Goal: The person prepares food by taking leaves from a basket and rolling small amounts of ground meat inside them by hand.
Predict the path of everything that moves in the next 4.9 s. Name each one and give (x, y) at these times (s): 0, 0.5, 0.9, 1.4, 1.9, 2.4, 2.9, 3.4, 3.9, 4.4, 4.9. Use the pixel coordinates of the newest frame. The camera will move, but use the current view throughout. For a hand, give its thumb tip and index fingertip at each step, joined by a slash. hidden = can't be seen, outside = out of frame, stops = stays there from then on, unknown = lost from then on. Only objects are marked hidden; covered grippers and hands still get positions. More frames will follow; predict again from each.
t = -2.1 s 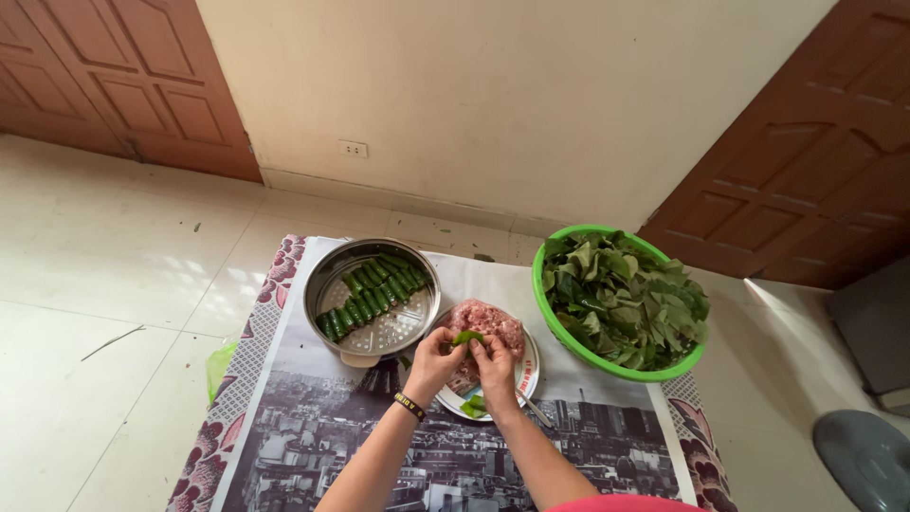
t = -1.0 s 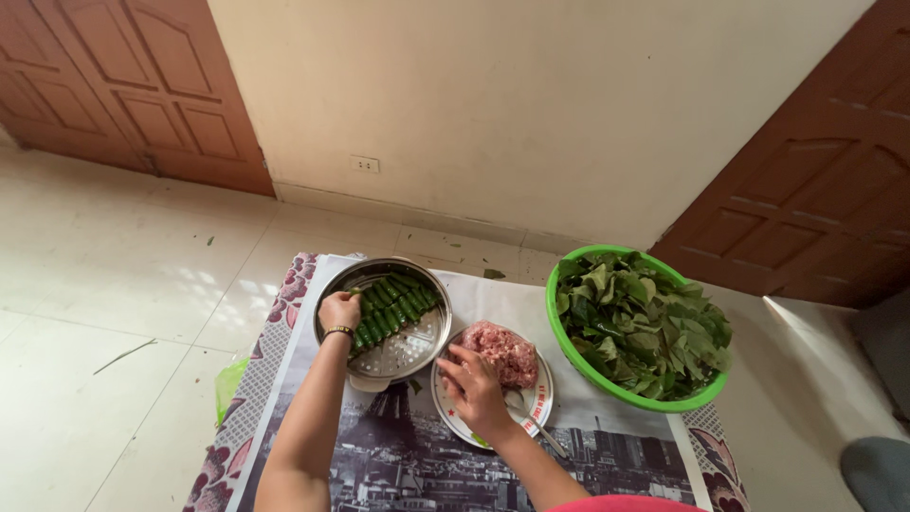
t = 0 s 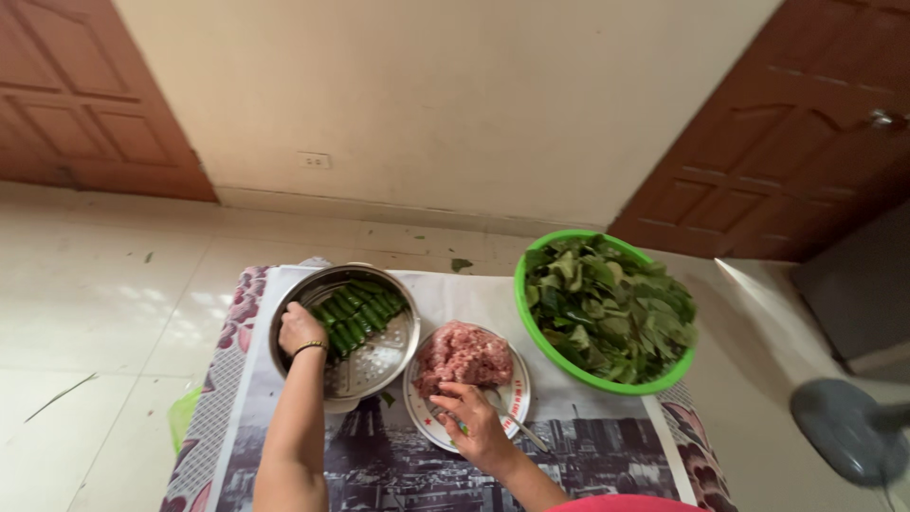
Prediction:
green leaf wrapper: hidden hidden (622, 301) (565, 355) (525, 377) (511, 393) (500, 389) (492, 387) (488, 384) stops
small green leaf: hidden hidden hidden hidden hidden (570, 334) (570, 344) (530, 386) (494, 373) stops
left hand: (303, 313)/(303, 314) (318, 312)/(316, 313) (422, 298)/(417, 298) (560, 379)/(554, 348) (516, 376)/(524, 367) (505, 387)/(504, 379) (486, 386)/(481, 360) (484, 374)/(471, 363) (484, 379)/(482, 378) (479, 372)/(476, 374) (474, 374)/(471, 371)
right hand: (442, 419)/(435, 400) (568, 336)/(571, 328) (617, 299)/(619, 298) (554, 378)/(576, 330) (540, 381)/(536, 362) (575, 341)/(578, 330) (587, 339)/(580, 327) (538, 380)/(518, 367) (507, 367)/(507, 369) (496, 373)/(495, 365) (497, 375)/(505, 362)

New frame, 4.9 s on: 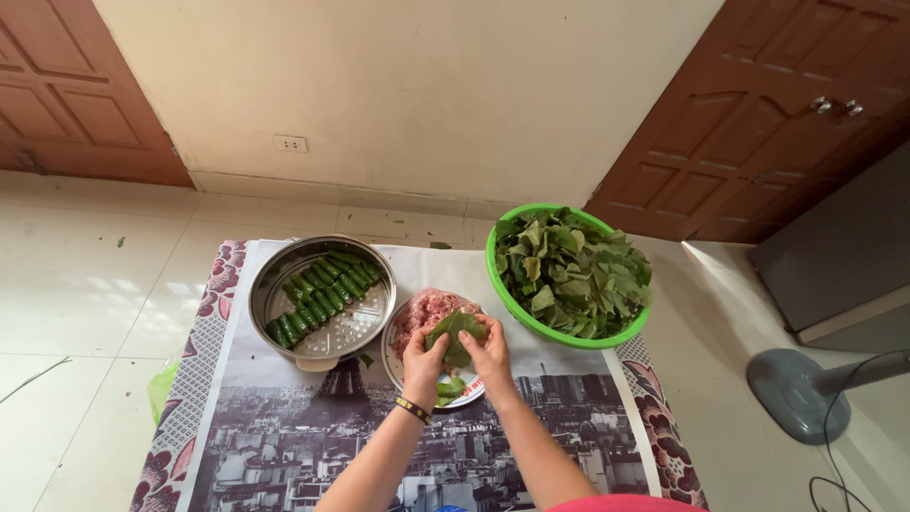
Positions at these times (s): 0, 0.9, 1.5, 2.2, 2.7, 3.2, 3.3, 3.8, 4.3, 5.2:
green leaf wrapper: (456, 336) (455, 336) (449, 326) (447, 339) (446, 343) (447, 345) (447, 342) (421, 340) (399, 355) (401, 356)
metal spoon: (497, 375) (497, 375) (497, 375) (497, 375) (497, 375) (497, 375) (497, 375) (497, 375) (461, 369) (501, 378)
left hand: (443, 334)/(440, 331) (434, 328)/(435, 327) (432, 331)/(431, 312) (445, 332)/(451, 325) (447, 336)/(449, 325) (444, 339)/(443, 327) (448, 337)/(448, 324) (425, 343)/(427, 338) (400, 357)/(400, 352) (404, 356)/(404, 353)
right hand: (464, 332)/(472, 322) (472, 332)/(474, 318) (456, 338)/(458, 325) (466, 340)/(463, 314) (471, 341)/(461, 315) (461, 334)/(459, 333) (462, 333)/(460, 335) (467, 352)/(469, 349) (483, 386)/(471, 358) (448, 374)/(443, 356)

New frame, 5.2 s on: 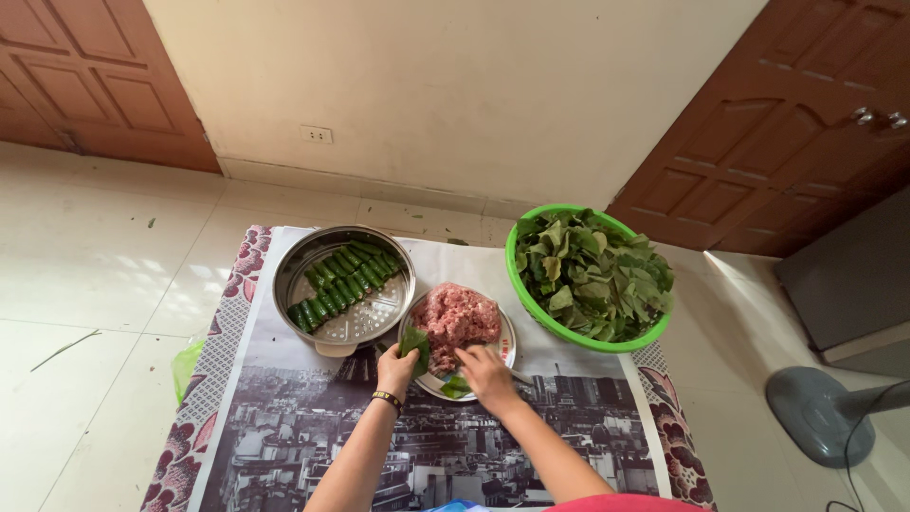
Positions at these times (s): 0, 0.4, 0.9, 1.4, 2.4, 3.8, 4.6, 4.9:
green leaf wrapper: (415, 347) (415, 347) (443, 346) (446, 341) (444, 352) (436, 357) (431, 346) (441, 348)
left hand: (418, 348)/(418, 345) (418, 347)/(418, 343) (444, 347)/(443, 336) (450, 346)/(448, 328) (449, 348)/(456, 331) (437, 336)/(446, 344) (433, 341)/(438, 332) (442, 340)/(445, 328)
right hand: (461, 367)/(457, 350) (454, 361)/(456, 355) (457, 338)/(453, 331) (458, 334)/(456, 319) (456, 341)/(450, 322) (442, 347)/(444, 336) (468, 301)/(469, 299) (446, 330)/(443, 327)

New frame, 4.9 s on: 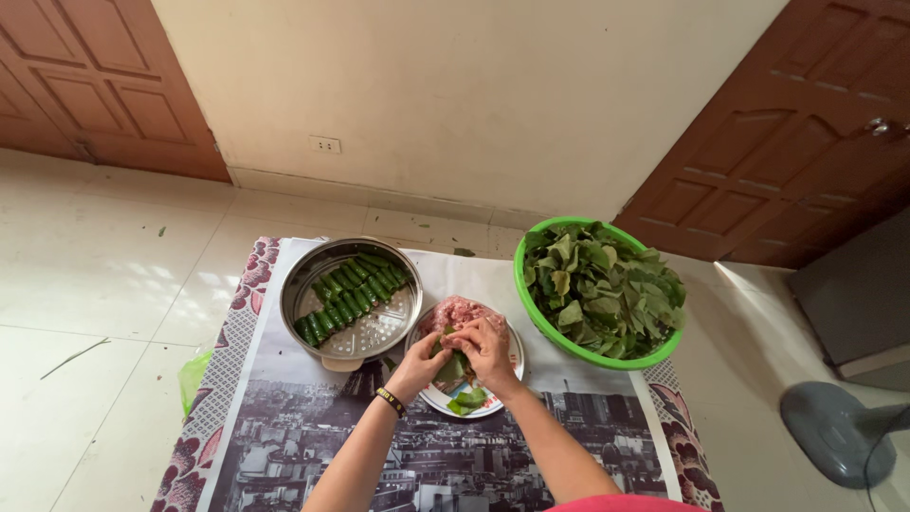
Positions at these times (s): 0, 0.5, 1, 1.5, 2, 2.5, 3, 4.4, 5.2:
green leaf wrapper: (451, 360) (451, 362) (453, 362) (467, 341) (465, 332) (471, 338) (467, 336) (320, 282) hidden
left hand: (451, 351)/(455, 339) (458, 345)/(461, 339) (456, 349)/(461, 341) (450, 336)/(463, 331) (462, 339)/(461, 333) (469, 338)/(457, 342) (465, 336)/(463, 337) (326, 285)/(316, 287) (310, 287)/(314, 291)
right hand: (456, 341)/(453, 339) (460, 350)/(457, 334) (466, 347)/(462, 338) (468, 347)/(464, 333) (475, 342)/(472, 333) (477, 342)/(472, 342) (477, 341)/(476, 334) (439, 361)/(434, 338) (443, 370)/(435, 349)

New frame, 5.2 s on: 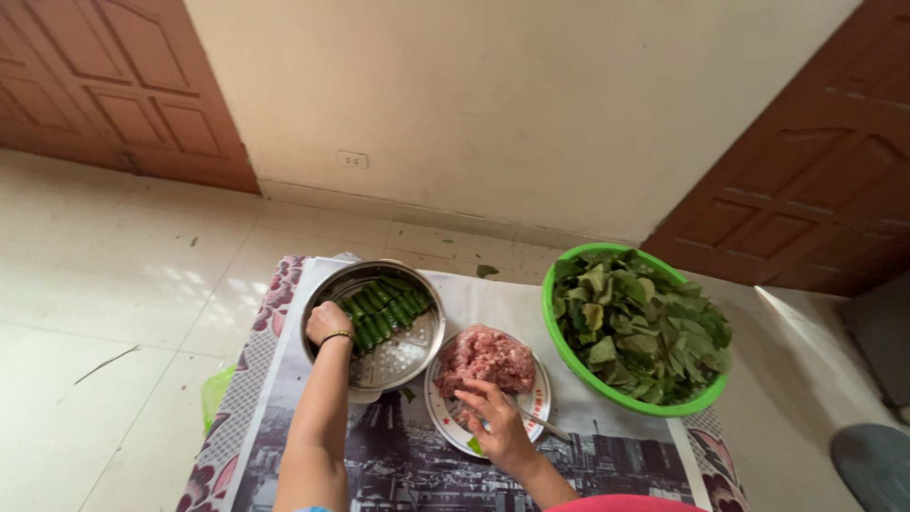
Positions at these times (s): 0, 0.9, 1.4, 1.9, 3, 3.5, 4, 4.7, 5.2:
broad green leaf: hidden hidden (637, 336) (547, 371) (518, 391) (496, 383) (504, 382) (507, 376) (507, 386)
left hand: (328, 310)/(333, 314) (340, 315)/(328, 312) (437, 305)/(434, 295) (556, 389)/(557, 374) (509, 397)/(514, 389) (486, 370)/(488, 364) (492, 371)/(489, 372) (493, 365)/(491, 365) (483, 355)/(494, 367)
right hand: (466, 415)/(458, 392) (565, 357)/(558, 346) (633, 343)/(635, 341) (562, 370)/(563, 367) (536, 381)/(530, 377) (524, 385)/(515, 390) (552, 372)/(543, 374) (534, 371)/(526, 367) (513, 382)/(512, 358)

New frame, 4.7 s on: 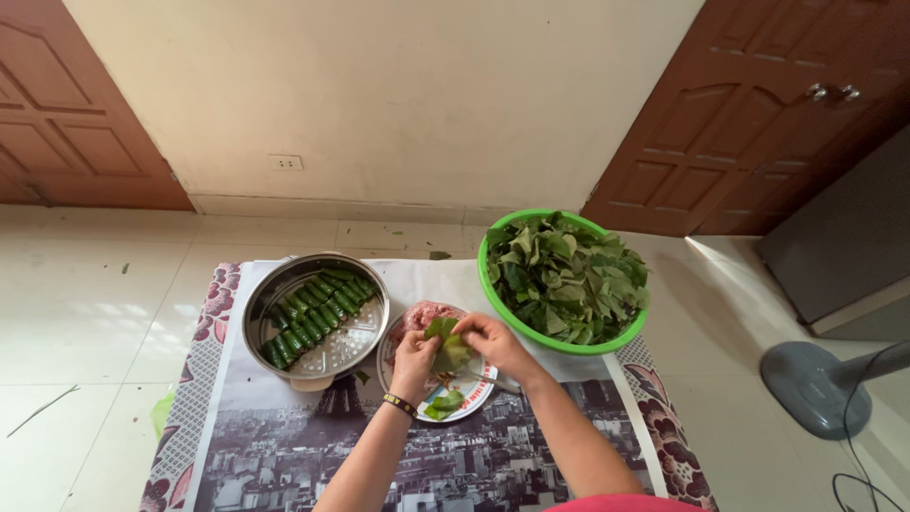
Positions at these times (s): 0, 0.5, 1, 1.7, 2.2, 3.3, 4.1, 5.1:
metal spoon: (488, 380) (488, 380) (488, 380) (488, 380) (488, 380) (488, 380) (488, 380) (449, 384)
broad green leaf: (446, 344) (443, 351) (446, 351) (446, 331) (429, 332) (426, 351) (423, 351) (392, 384)
left hand: (435, 338)/(434, 339) (421, 328)/(433, 338) (439, 349)/(436, 340) (426, 338)/(420, 334) (424, 336)/(427, 324) (429, 349)/(430, 341) (420, 353)/(421, 352) (389, 377)/(389, 382)
right hand: (467, 335)/(459, 332) (444, 345)/(440, 322) (445, 349)/(442, 318) (445, 340)/(461, 313) (446, 351)/(440, 318) (439, 332)/(443, 337) (431, 359)/(438, 334) (471, 399)/(457, 374)

